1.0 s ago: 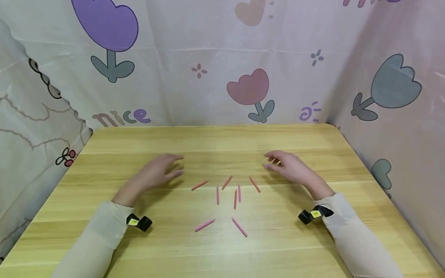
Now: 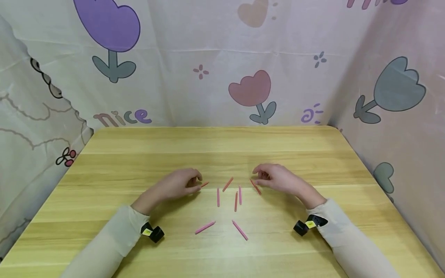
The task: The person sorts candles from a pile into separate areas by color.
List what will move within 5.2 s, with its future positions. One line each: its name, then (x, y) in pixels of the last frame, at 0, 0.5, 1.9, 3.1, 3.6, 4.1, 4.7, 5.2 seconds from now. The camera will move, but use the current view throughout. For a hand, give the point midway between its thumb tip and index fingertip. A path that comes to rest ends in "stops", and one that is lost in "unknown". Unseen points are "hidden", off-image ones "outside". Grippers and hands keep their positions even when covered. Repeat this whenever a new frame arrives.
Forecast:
red candle: (202, 186) (202, 186) (207, 181) (211, 164) (210, 161) stops
red candle: (256, 187) (257, 189) (251, 186) (250, 187) (250, 186) (252, 187) (250, 199) (251, 197)
left hand: (195, 187) (197, 189) (203, 184) (206, 166) (204, 162) stops
right hand: (251, 180) (248, 185) (248, 189) (246, 189) (245, 189) (247, 185) (243, 194) (240, 193)

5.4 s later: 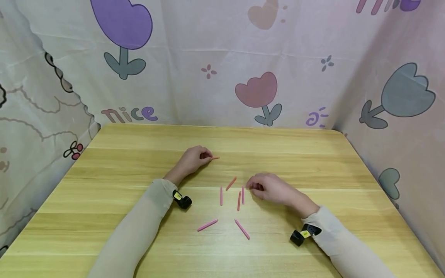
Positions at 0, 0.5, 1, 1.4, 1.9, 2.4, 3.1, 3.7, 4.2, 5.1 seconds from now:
red candle: (256, 196) (257, 194) (255, 195) (257, 195) (255, 185) (245, 173) (228, 160) (216, 155) (211, 155) (213, 157)
right hand: (246, 191) (248, 192) (253, 194) (256, 195) (254, 189) (245, 177) (228, 163) (218, 156) (210, 156) (213, 157)

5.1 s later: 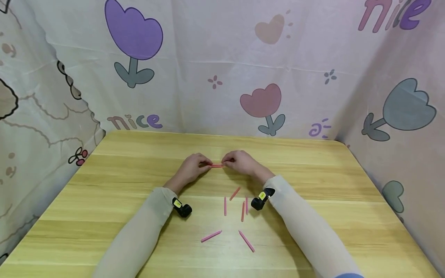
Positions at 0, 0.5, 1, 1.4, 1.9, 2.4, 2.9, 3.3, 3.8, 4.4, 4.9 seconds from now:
red candle: (235, 194) (235, 194) (235, 194) (235, 194) (235, 194) (234, 194) (234, 193) (234, 192) (233, 189) (231, 179) (226, 171)
right hand: (218, 164) (226, 169) (228, 181) (231, 188) (232, 193) (233, 195) (234, 195) (234, 194) (233, 191) (229, 182) (225, 173)

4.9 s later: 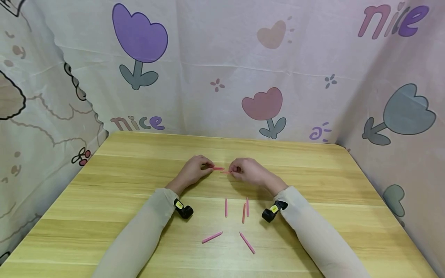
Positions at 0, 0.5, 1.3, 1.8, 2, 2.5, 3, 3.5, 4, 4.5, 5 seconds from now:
red candle: (227, 172) (221, 168) stops
right hand: (226, 174) (221, 169) (214, 167) (217, 166) (219, 166) (227, 172) (235, 181) (242, 187) (245, 199) (244, 206) (244, 207)

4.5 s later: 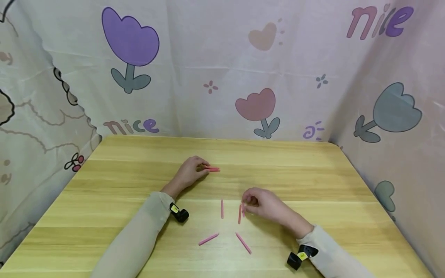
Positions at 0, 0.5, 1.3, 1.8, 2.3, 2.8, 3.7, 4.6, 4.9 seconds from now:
pink candle: (243, 209) (245, 208) (248, 203) (250, 203) (252, 196) (251, 185) (246, 171) stops
left hand: (205, 170) (205, 172) (214, 187) (219, 200) (219, 204) (220, 206) (217, 210) stops
right hand: (240, 207) (239, 207) (246, 205) (248, 206) (248, 200) (246, 187) (241, 173) stops

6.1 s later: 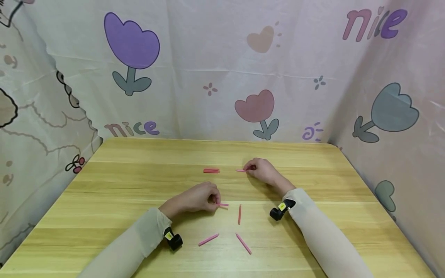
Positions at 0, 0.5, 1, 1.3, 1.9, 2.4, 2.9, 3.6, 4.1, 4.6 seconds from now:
pink candle: (222, 205) (222, 201) (224, 196) (227, 190) (233, 181) (237, 177) (243, 171) stops
left hand: (212, 209) (215, 205) (217, 200) (219, 195) (226, 186) (233, 180) (237, 173) (239, 169) (239, 171) (238, 173)
right hand: (242, 172) (241, 172) (242, 171) (244, 174) (247, 183) (246, 197) (244, 211) (239, 234) (237, 244) (238, 241)

